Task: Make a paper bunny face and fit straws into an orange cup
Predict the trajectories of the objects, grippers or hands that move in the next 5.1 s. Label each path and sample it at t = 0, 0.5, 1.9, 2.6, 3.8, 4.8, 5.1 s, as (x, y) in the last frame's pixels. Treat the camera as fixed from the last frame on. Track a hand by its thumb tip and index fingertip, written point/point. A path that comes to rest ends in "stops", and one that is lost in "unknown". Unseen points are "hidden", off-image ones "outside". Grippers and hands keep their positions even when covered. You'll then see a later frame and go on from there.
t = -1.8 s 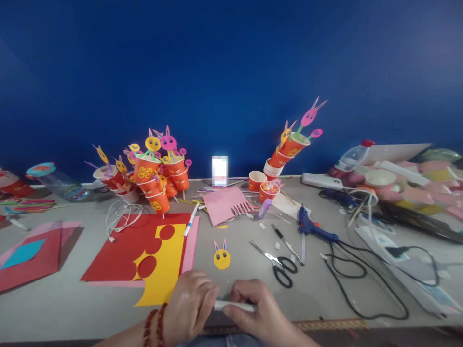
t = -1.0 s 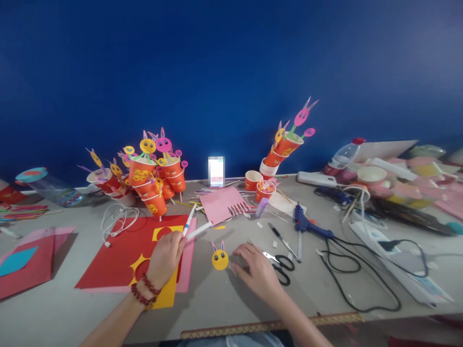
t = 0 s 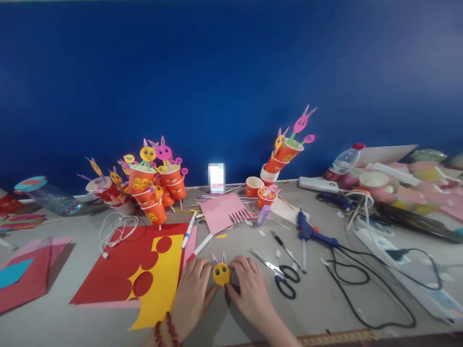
yellow paper bunny face: (221, 274) (223, 274) (229, 260) stops
white marker with blue cap: (189, 229) (189, 229) (189, 229) (189, 229) (193, 229) (192, 249) (192, 249)
orange paper cup: (253, 187) (253, 187) (253, 187) (253, 187) (253, 187) (222, 221) (216, 262)
left hand: (218, 283)/(217, 271) (218, 281)/(220, 272) (199, 254)/(201, 252) (183, 224)/(188, 222) (192, 235)/(194, 228) (199, 245)/(200, 223) (220, 262)/(221, 239)
right hand: (235, 283)/(229, 273) (235, 283)/(231, 269) (239, 283)/(229, 278) (239, 279)/(248, 295) (239, 278)/(246, 294) (238, 206)/(229, 211) (232, 247)/(222, 246)

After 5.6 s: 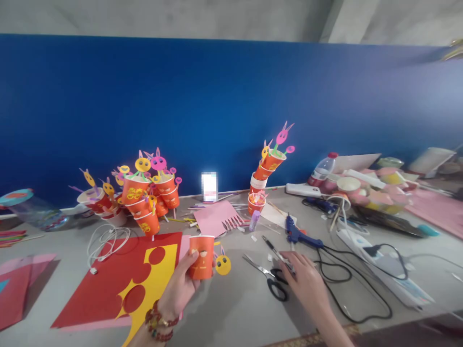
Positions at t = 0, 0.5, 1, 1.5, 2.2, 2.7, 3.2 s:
orange paper cup: (201, 257) (196, 254) (191, 253) (192, 250) stops
black-handled scissors: (268, 275) (268, 275) (266, 274) (269, 276) (225, 306) (221, 301) hidden
left hand: (198, 250)/(206, 249) (195, 249)/(203, 248) (190, 247)/(199, 244) (186, 241)/(196, 239) (187, 239)/(196, 235) (188, 240)/(200, 237) (185, 241)/(194, 236)
right hand: (281, 260)/(279, 257) (279, 256)/(279, 258) (275, 267)/(275, 270) (284, 285)/(283, 285) (246, 315)/(225, 322) (241, 315)/(219, 318) unknown

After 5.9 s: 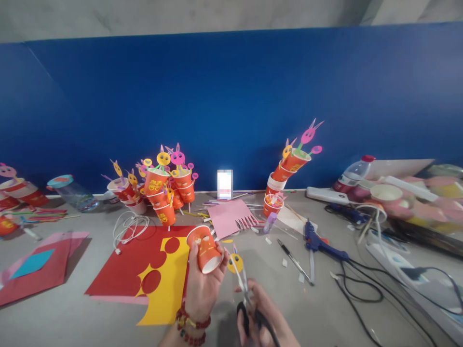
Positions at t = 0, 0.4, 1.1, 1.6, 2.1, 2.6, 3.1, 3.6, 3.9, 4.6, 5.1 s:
orange paper cup: (205, 249) (233, 291) (214, 292) (218, 286) (214, 253) (216, 254) (214, 257) (216, 259) (221, 253) (216, 250) (214, 251)
black-handled scissors: (245, 297) (260, 282) (258, 291) (259, 279) (270, 298) (248, 303) (249, 306) (246, 300) (249, 296) (249, 288) (247, 285)
left hand: (200, 243)/(209, 241) (234, 302)/(243, 286) (203, 295)/(231, 300) (206, 283)/(239, 294) (210, 244)/(222, 248) (208, 246)/(225, 245) (209, 250)/(223, 249) (209, 251)/(224, 252) (213, 249)/(227, 248) (213, 255)/(223, 249) (213, 257)/(221, 247)
right hand: (261, 327)/(237, 293) (268, 288)/(246, 281) (273, 307)/(247, 283) (260, 293)/(249, 274) (253, 284)/(253, 302) (237, 290)/(238, 308) (236, 293)/(223, 288) (236, 288)/(221, 282) (239, 282)/(233, 294) (238, 274)/(232, 290) (236, 272)/(231, 288)

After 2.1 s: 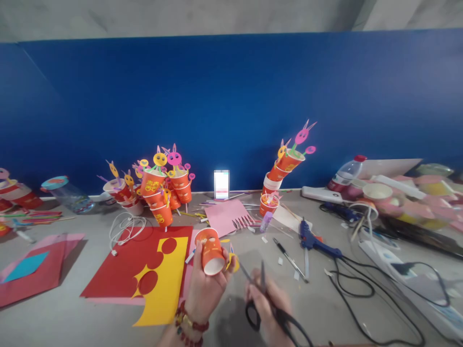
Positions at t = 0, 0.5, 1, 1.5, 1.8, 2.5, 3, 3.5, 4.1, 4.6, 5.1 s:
black-handled scissors: (265, 294) (243, 299) (244, 302) (241, 296) (244, 292) (244, 285) (242, 282) (241, 280) (239, 283) (239, 286) (242, 280)
left hand: (206, 243)/(218, 246) (204, 245)/(221, 244) (205, 249)/(219, 248) (205, 250)/(220, 250) (208, 248)/(223, 247) (209, 253)/(218, 248) (209, 255)/(216, 246) (205, 255)/(211, 240) (206, 259)/(216, 250) (207, 251)/(225, 248) (208, 261)/(218, 249)
right hand: (248, 282)/(248, 299) (232, 287)/(234, 305) (232, 290)/(219, 285) (232, 285)/(217, 280) (234, 280)/(228, 292) (233, 272)/(227, 288) (231, 270)/(226, 286) (231, 270)/(225, 286) (228, 273)/(220, 286) (229, 271)/(224, 285) (231, 271)/(229, 291)

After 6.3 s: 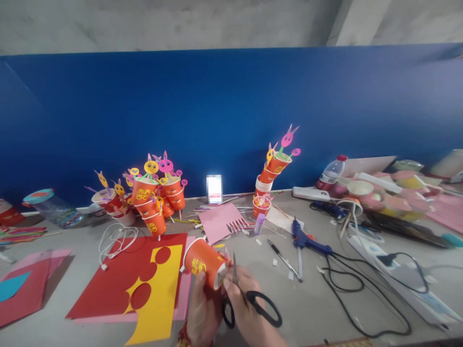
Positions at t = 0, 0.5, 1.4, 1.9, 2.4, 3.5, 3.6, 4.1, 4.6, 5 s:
black-handled scissors: (238, 288) (240, 285) (240, 288) (236, 294) (236, 294) (243, 283) (250, 286) (244, 287) (237, 292) (238, 289)
left hand: (204, 269)/(220, 262) (202, 269)/(216, 256) (203, 266)/(222, 267) (206, 259)/(223, 258) (206, 259)/(222, 264) (201, 259)/(216, 255) (200, 256)/(212, 251) (203, 259)/(216, 254) (195, 264)/(213, 245) (198, 263)/(218, 249)
right hand: (227, 278)/(221, 295) (229, 278)/(227, 304) (228, 280)/(225, 302) (225, 281)/(222, 298) (226, 281)/(221, 295) (231, 277)/(230, 301) (236, 278)/(235, 303) (230, 280)/(230, 305) (228, 273)/(224, 308) (226, 272)/(216, 294)

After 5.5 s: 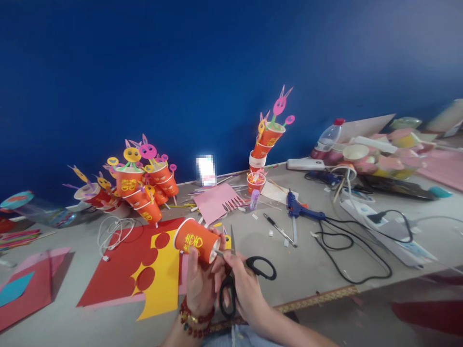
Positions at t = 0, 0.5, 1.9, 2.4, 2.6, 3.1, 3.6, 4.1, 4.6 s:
orange paper cup: (198, 241) (202, 241) (212, 251) (220, 257) stops
black-handled scissors: (236, 261) (240, 265) (261, 249) (249, 244) (246, 239) (260, 258) (250, 279) stops
left hand: (197, 243)/(222, 233) (196, 237)/(214, 232) (221, 259)/(198, 230) (212, 258)/(206, 237) (216, 259)/(210, 244) (216, 255)/(218, 258) (214, 255)/(217, 253) stops
right hand: (224, 251)/(211, 266) (226, 257)/(222, 280) (245, 242)/(235, 244) (233, 237)/(228, 246) (233, 236)/(231, 250) (241, 249)/(233, 258) (234, 267)/(234, 289) stops

